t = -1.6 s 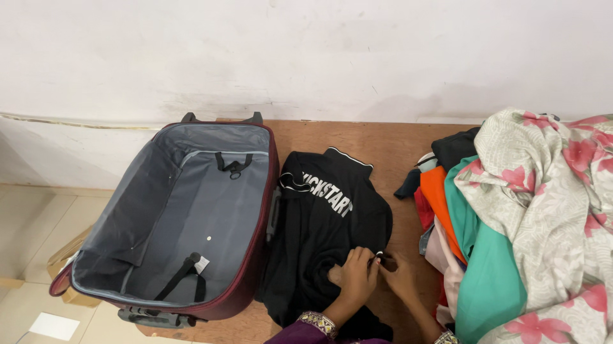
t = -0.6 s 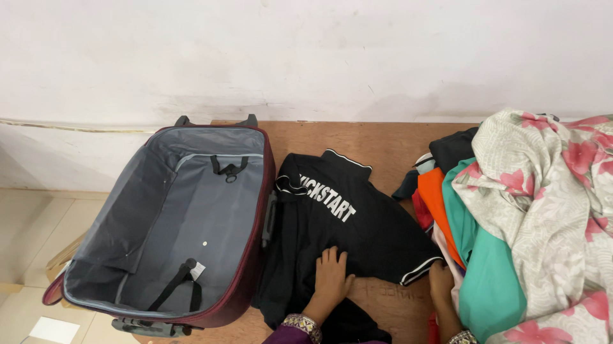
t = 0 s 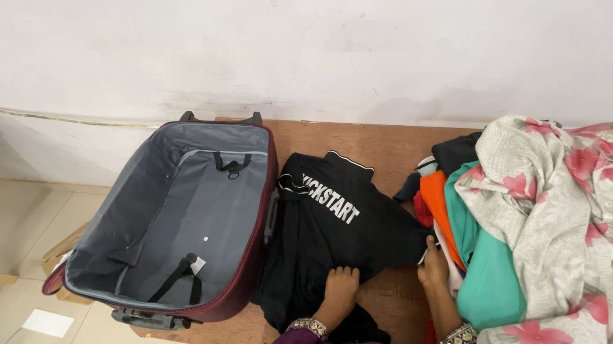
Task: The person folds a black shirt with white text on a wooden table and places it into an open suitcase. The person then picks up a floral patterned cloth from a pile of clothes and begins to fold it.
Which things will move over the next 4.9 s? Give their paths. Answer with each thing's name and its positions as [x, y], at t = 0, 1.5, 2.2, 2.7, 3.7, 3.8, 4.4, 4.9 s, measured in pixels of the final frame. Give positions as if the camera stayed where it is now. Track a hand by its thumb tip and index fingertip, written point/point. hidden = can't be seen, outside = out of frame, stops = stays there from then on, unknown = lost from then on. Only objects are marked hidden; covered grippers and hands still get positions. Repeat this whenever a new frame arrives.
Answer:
black polo shirt with white text: [331, 241] [332, 240] [334, 241] [335, 233] [336, 229] [335, 228] [342, 228] [350, 237]
left hand: [354, 290]/[354, 280] [346, 262]/[346, 261] [360, 261]/[360, 262] [339, 253]/[329, 233] [299, 243]/[288, 226] [298, 241]/[289, 225] [316, 257]/[325, 234] [331, 268]/[333, 250]
right hand: [429, 236]/[436, 231] [385, 196]/[389, 194] [364, 206]/[376, 192] [308, 203]/[309, 196] [299, 168]/[298, 163] [291, 165]/[288, 160] [353, 174]/[358, 162] [363, 199]/[384, 186]

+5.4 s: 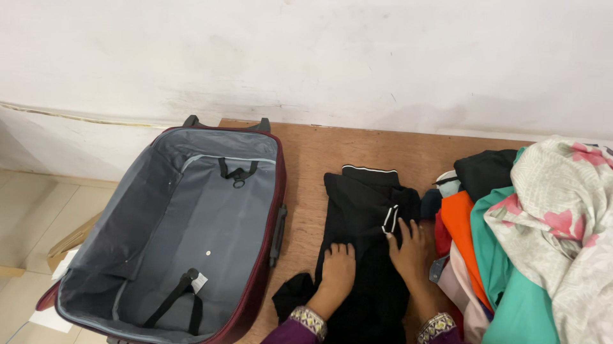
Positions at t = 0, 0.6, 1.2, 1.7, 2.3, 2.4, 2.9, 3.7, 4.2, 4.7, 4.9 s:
black polo shirt with white text: [365, 258] [358, 229] [353, 217] [353, 253] [356, 266] [355, 268] [360, 276] [352, 280] [351, 274] [348, 284] [350, 285]
left hand: [347, 264]/[347, 246] [359, 219]/[352, 195] [337, 199]/[332, 179] [313, 244]/[306, 229] [310, 313]/[298, 279] [309, 313]/[300, 286] [280, 308]/[274, 302] outside [287, 338]/[280, 340] [289, 340]/[282, 339] [288, 336]/outside
right hand: [388, 234]/[400, 217] [365, 207]/[376, 188] [384, 190]/[400, 175] [389, 245]/[394, 233] [374, 325]/[388, 308] outside/[391, 314] outside outside/[362, 334] [338, 262]/[337, 250] outside/[314, 327] outside/[342, 323]

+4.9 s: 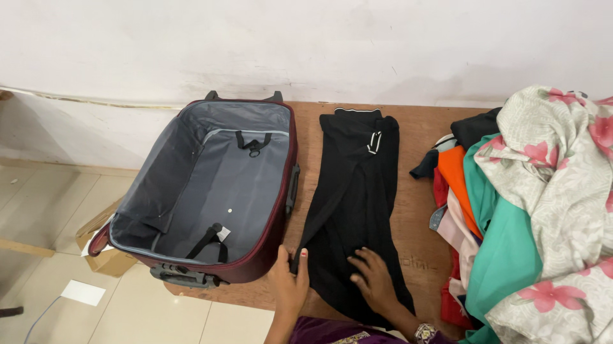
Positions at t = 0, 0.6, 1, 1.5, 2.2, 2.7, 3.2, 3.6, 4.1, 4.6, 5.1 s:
left hand: [307, 249]/[300, 257] [347, 289]/[335, 254] [344, 283]/[338, 277] [342, 297]/[330, 295] [295, 308]/[284, 290] [324, 301]/[322, 278] [356, 270]/[353, 265] [353, 268]/[355, 267] [352, 275]/[352, 264] [295, 262]/[309, 236] [310, 277]/[334, 270]
right hand: [349, 275]/[351, 255] [402, 246]/[373, 244] [398, 243]/[375, 239] [389, 254]/[376, 245] [339, 308]/[348, 276] [347, 295]/[348, 275] [368, 280]/[375, 281] [362, 272]/[360, 266] [368, 278]/[369, 278] [390, 286]/[375, 259] [393, 291]/[373, 278]

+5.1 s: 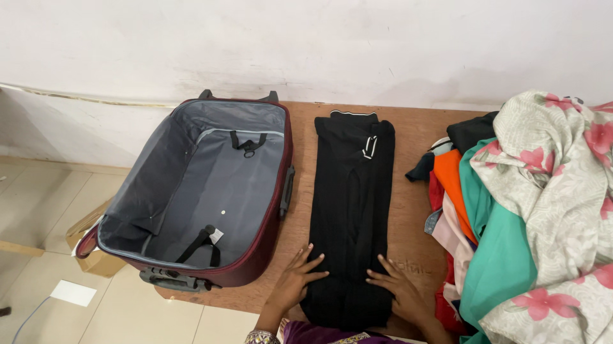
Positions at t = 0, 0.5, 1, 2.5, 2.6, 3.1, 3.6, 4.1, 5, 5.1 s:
black polo shirt with white text: [351, 220] [355, 211] [355, 210] [353, 207] [352, 208] [352, 204] [352, 208] stops
left hand: [304, 281]/[328, 274] [314, 237]/[321, 246] [332, 256]/[318, 240] [316, 274]/[307, 253] [317, 277]/[307, 256] [312, 270]/[304, 270] [301, 267]/[300, 272] [309, 227]/[303, 219] [335, 219]/[324, 212] [339, 220]/[330, 214]
right hand: [387, 295]/[368, 281] [398, 246]/[392, 252] [388, 246]/[399, 239] [362, 215]/[360, 204] [382, 228]/[388, 219] [386, 272]/[393, 264] [410, 269]/[406, 268] [401, 228]/[411, 221] [373, 222]/[389, 203] [372, 223]/[382, 207]

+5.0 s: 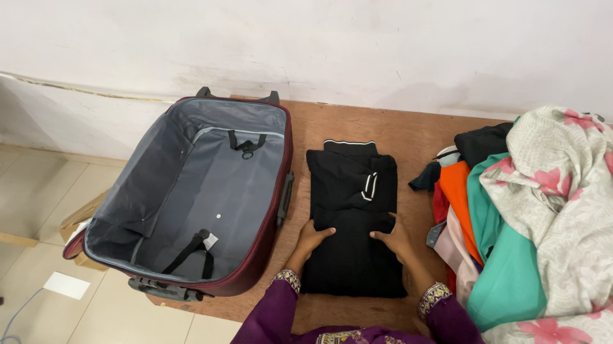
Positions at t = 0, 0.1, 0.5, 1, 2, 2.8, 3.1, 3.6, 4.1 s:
black polo shirt with white text: [353, 222] [354, 221] [350, 221] [352, 222] [351, 224] [352, 248] [353, 234] stops
left hand: [333, 229]/[322, 220] [337, 231]/[328, 223] [327, 228]/[317, 212] [333, 237]/[333, 219] [302, 252]/[323, 230] [311, 263]/[320, 258] [311, 220]/[314, 229] [315, 242]/[304, 234] [313, 190]/[299, 187]
right hand: [373, 233]/[390, 213] [371, 234]/[382, 217] [380, 219]/[383, 201] [368, 233]/[364, 216] [390, 243]/[372, 230] [392, 264]/[386, 255] [394, 231]/[389, 236] [395, 237]/[400, 239] [387, 189]/[393, 185]

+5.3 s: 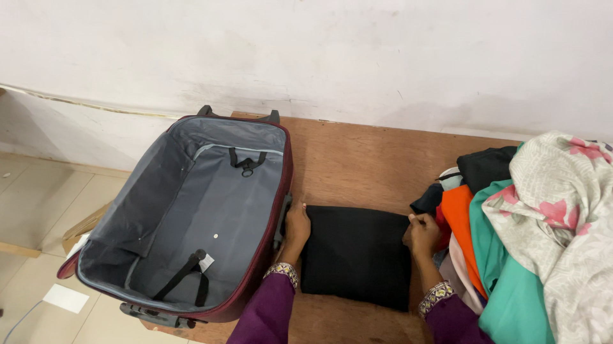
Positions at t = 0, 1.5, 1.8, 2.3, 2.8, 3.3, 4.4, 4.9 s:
black polo shirt with white text: [357, 256] [383, 236] [354, 277] [357, 270] [358, 274] [185, 226] [156, 241] [161, 237]
left hand: [304, 203]/[304, 203] [318, 247]/[331, 243] [308, 255]/[319, 257] [327, 271]/[318, 258] [327, 259]/[323, 245] [157, 237]/[115, 223] [186, 262]/[175, 244] [308, 254]/[305, 229]
right hand: [411, 214]/[413, 219] [374, 239]/[385, 210] [371, 251]/[369, 238] [397, 253]/[416, 249] [400, 262]/[399, 259] [258, 195]/[262, 182] [194, 229]/[192, 215] [310, 220]/[311, 214]

